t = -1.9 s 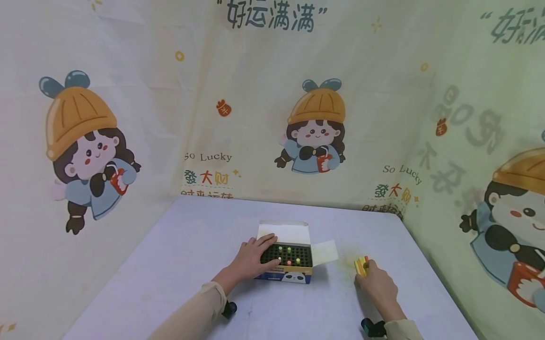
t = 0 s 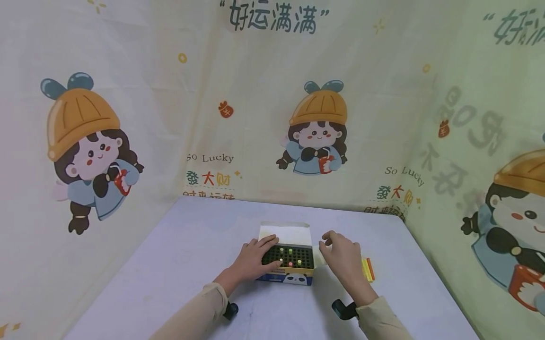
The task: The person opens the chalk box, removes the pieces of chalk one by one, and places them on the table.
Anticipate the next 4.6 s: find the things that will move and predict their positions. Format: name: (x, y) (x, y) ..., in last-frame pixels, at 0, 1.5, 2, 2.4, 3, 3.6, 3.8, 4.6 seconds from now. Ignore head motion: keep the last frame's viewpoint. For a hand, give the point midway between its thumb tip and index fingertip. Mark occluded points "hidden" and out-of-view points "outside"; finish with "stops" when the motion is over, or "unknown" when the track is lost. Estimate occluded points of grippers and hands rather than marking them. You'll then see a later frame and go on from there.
pink chalk stick: (290, 263) (290, 264) (289, 263) (290, 261) (289, 258) (295, 250) (298, 245) (317, 234)
right hand: (323, 244) (289, 268) (289, 266) (290, 259) (289, 264) (295, 256) (298, 254) (317, 243)

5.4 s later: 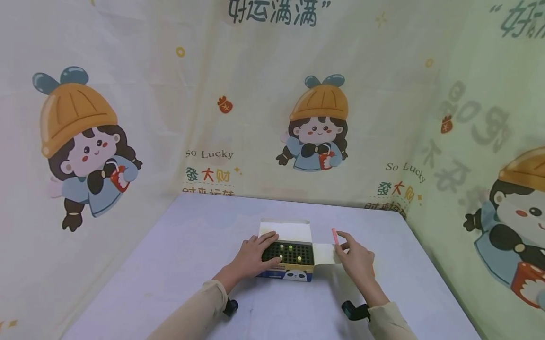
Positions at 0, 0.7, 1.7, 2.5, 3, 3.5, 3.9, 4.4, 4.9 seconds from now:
pink chalk stick: (336, 239) (347, 256) (356, 267) (358, 269) stops
right hand: (339, 241) (348, 257) (358, 270) (365, 273) (365, 272) (361, 258) (348, 243) (315, 234) (293, 246)

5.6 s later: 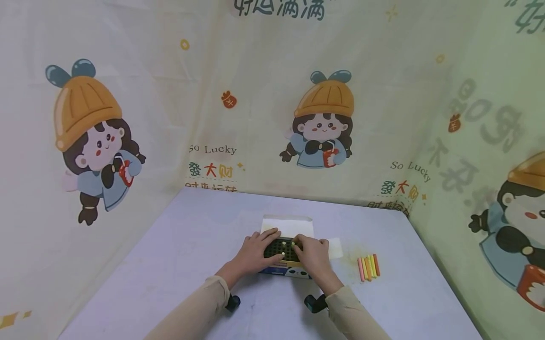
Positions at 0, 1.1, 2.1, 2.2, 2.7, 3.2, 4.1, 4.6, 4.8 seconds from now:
green chalk stick: (294, 243) (296, 237) (296, 238) (296, 238) (300, 236) (309, 231) (327, 233) (342, 239) (345, 243)
right hand: (293, 248) (295, 237) (295, 239) (295, 241) (299, 242) (309, 234) (329, 234) (344, 241) (348, 245)

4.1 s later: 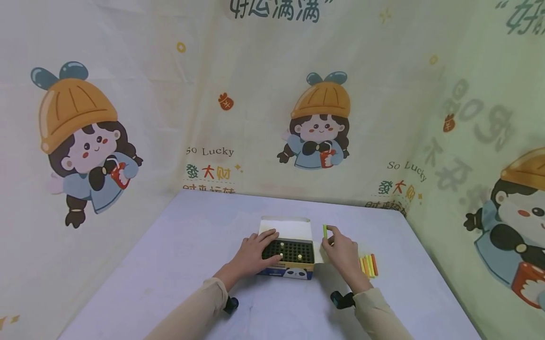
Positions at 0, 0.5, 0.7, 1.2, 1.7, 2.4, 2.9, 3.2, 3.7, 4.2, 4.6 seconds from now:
green chalk stick: (325, 233) (340, 239) (344, 243) (350, 256) (356, 259) (356, 259) (355, 259) (356, 259) (357, 261) stops
right hand: (328, 235) (342, 241) (346, 245) (356, 256) (363, 258) (364, 261) (363, 262) (364, 262) (353, 239) (319, 232) (289, 249)

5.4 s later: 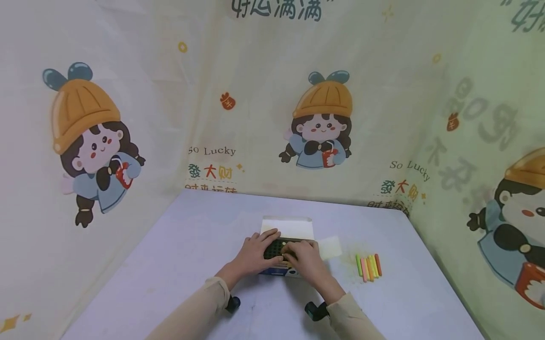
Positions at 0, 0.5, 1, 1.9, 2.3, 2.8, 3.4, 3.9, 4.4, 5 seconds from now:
pale cream chalk stick: (284, 255) (283, 252) (283, 251) (283, 249) (283, 247) (296, 237) (329, 234) (345, 243) (352, 253) (356, 259)
right hand: (282, 258) (282, 257) (281, 254) (283, 257) (283, 251) (295, 239) (330, 235) (347, 246) (355, 264) (363, 269)

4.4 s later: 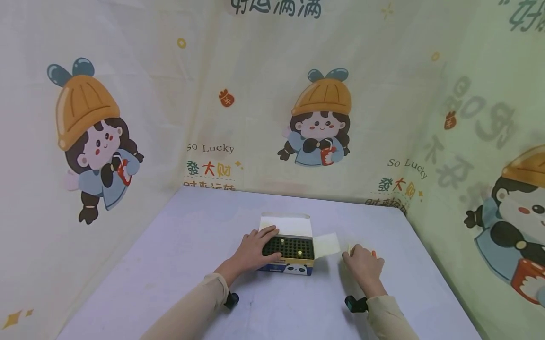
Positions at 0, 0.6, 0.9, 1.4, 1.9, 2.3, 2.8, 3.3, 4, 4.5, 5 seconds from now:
pale cream chalk stick: (350, 250) (354, 256) (354, 257) (354, 257) (355, 265) stops
right hand: (353, 261) (361, 266) (361, 264) (359, 264) (359, 257) (348, 235) (315, 239) (300, 254) (299, 255) (300, 249) (300, 256)

